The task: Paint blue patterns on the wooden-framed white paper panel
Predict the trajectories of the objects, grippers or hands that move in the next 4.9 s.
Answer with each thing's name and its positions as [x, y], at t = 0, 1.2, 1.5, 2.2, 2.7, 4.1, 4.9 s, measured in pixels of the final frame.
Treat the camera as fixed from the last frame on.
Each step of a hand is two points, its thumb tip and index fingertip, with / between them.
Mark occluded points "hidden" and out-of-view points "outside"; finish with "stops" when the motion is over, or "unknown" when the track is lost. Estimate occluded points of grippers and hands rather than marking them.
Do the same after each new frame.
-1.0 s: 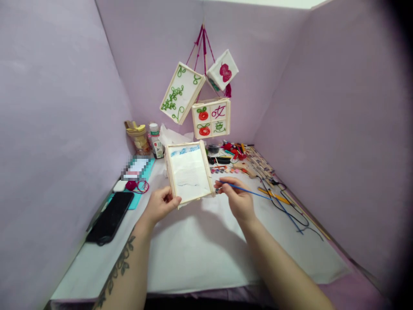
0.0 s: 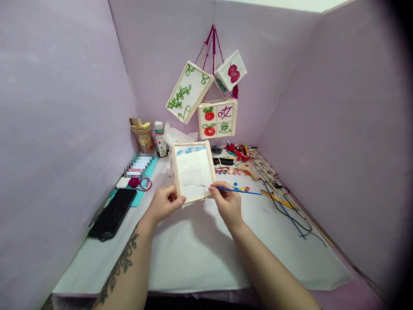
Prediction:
thin blue paintbrush: [232, 190] [241, 190] [241, 187] [242, 188] [243, 187] [255, 179] [263, 180]
right hand: [212, 187]/[211, 187] [221, 189]/[220, 190] [223, 187]/[222, 189] [222, 188]/[223, 190] [227, 185]/[228, 188] [247, 179]/[245, 181] [255, 177]/[252, 180]

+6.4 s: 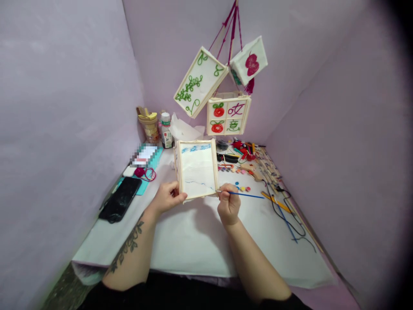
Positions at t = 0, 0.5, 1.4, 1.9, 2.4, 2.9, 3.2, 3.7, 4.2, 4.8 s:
thin blue paintbrush: [237, 193] [235, 192] [237, 192] [234, 191] [237, 191] [278, 180] [260, 181] [255, 180] [262, 182] [230, 198]
right hand: [225, 193]/[221, 194] [224, 191]/[220, 194] [225, 191]/[221, 193] [222, 190]/[218, 192] [224, 189]/[220, 189] [262, 177]/[263, 178] [252, 179]/[250, 181] [247, 179]/[244, 181] [255, 179]/[253, 181] [213, 191]/[211, 189]

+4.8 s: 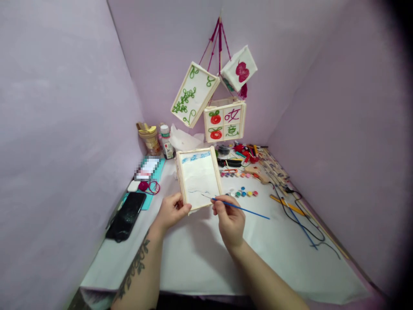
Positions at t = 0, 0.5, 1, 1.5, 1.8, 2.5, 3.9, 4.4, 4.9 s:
thin blue paintbrush: [236, 207] [227, 207] [228, 206] [228, 205] [232, 206] [236, 206] [237, 204] [237, 203] [241, 205]
right hand: [218, 201]/[216, 198] [209, 201]/[208, 198] [210, 200]/[208, 198] [211, 199]/[209, 197] [214, 199]/[212, 197] [219, 200]/[217, 198] [219, 198]/[218, 198] [220, 198]/[219, 197] [223, 199]/[222, 199]

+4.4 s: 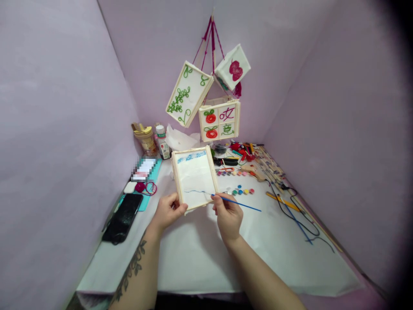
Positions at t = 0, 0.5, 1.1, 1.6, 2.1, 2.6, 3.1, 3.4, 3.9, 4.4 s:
thin blue paintbrush: [233, 201] [237, 203] [268, 187] [258, 186] [261, 187] [246, 206] [236, 207] [237, 207] [240, 206] [242, 200]
right hand: [216, 197]/[215, 196] [219, 198]/[218, 198] [258, 183]/[258, 184] [249, 185]/[247, 186] [250, 184]/[249, 185] [226, 199]/[223, 195] [216, 201]/[213, 198] [216, 200]/[214, 198] [220, 199]/[218, 198] [221, 196]/[219, 196]

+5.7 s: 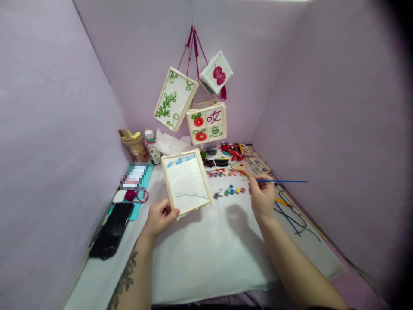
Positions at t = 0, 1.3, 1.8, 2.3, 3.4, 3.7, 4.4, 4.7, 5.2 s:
thin blue paintbrush: [276, 182] [251, 184] [253, 186] [232, 199] [209, 207] [208, 208] [209, 208] [211, 208] [216, 207]
right hand: [251, 179]/[253, 180] [242, 183]/[240, 185] [244, 184]/[244, 185] [216, 198]/[214, 196] [192, 206]/[192, 206] [192, 207]/[191, 207] [193, 207]/[193, 207] [195, 206]/[194, 207] [199, 205]/[198, 206]

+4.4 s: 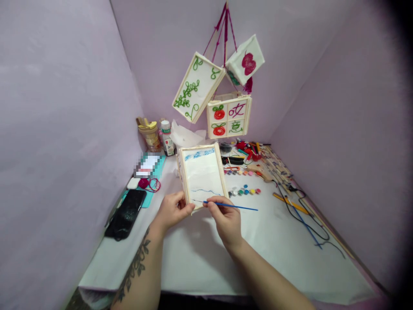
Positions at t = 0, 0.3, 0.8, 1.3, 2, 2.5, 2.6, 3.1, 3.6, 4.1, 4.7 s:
thin blue paintbrush: [226, 205] [229, 205] [234, 205] [236, 206] [296, 193] [270, 189] [268, 188] [265, 189] [255, 207] [234, 208] [235, 206]
right hand: [209, 202]/[208, 202] [211, 201]/[209, 202] [215, 200]/[213, 201] [219, 202]/[217, 202] [269, 186]/[269, 186] [260, 186]/[257, 187] [258, 186]/[255, 187] [255, 186]/[254, 187] [234, 202]/[231, 198] [210, 203]/[208, 202] [211, 202]/[209, 201]

